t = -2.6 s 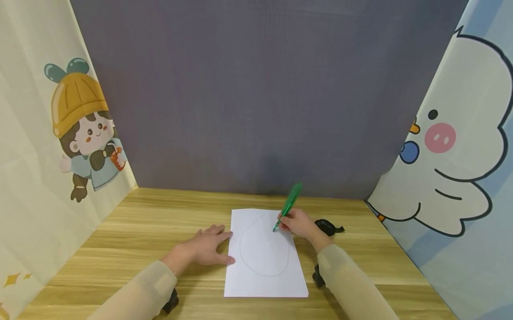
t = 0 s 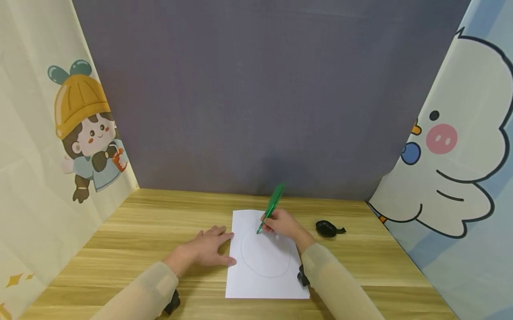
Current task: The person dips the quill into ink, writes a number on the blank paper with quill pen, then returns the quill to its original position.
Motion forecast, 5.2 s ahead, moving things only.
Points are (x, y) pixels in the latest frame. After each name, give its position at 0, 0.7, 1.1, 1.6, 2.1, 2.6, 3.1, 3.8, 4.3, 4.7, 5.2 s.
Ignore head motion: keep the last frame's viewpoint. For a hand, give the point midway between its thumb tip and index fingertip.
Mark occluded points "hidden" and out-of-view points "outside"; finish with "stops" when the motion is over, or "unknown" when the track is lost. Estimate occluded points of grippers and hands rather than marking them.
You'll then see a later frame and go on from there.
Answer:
green feather quill pen: (271, 208) (265, 208) (262, 209) (260, 208) (258, 208) (266, 206) (285, 211) (306, 219) (317, 222) (325, 221) (341, 214)
right hand: (265, 223) (260, 224) (256, 224) (254, 225) (252, 225) (259, 221) (278, 227) (298, 235) (308, 238) (317, 235) (331, 227)

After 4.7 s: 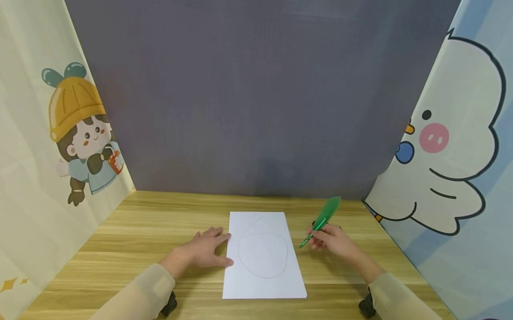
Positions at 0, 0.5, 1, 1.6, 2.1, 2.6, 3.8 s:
green feather quill pen: (321, 220) (337, 213) (353, 208) (346, 229) (349, 243) (347, 248) (344, 254)
right hand: (313, 235) (327, 226) (343, 219) (352, 223) (354, 229) (346, 233) (342, 240)

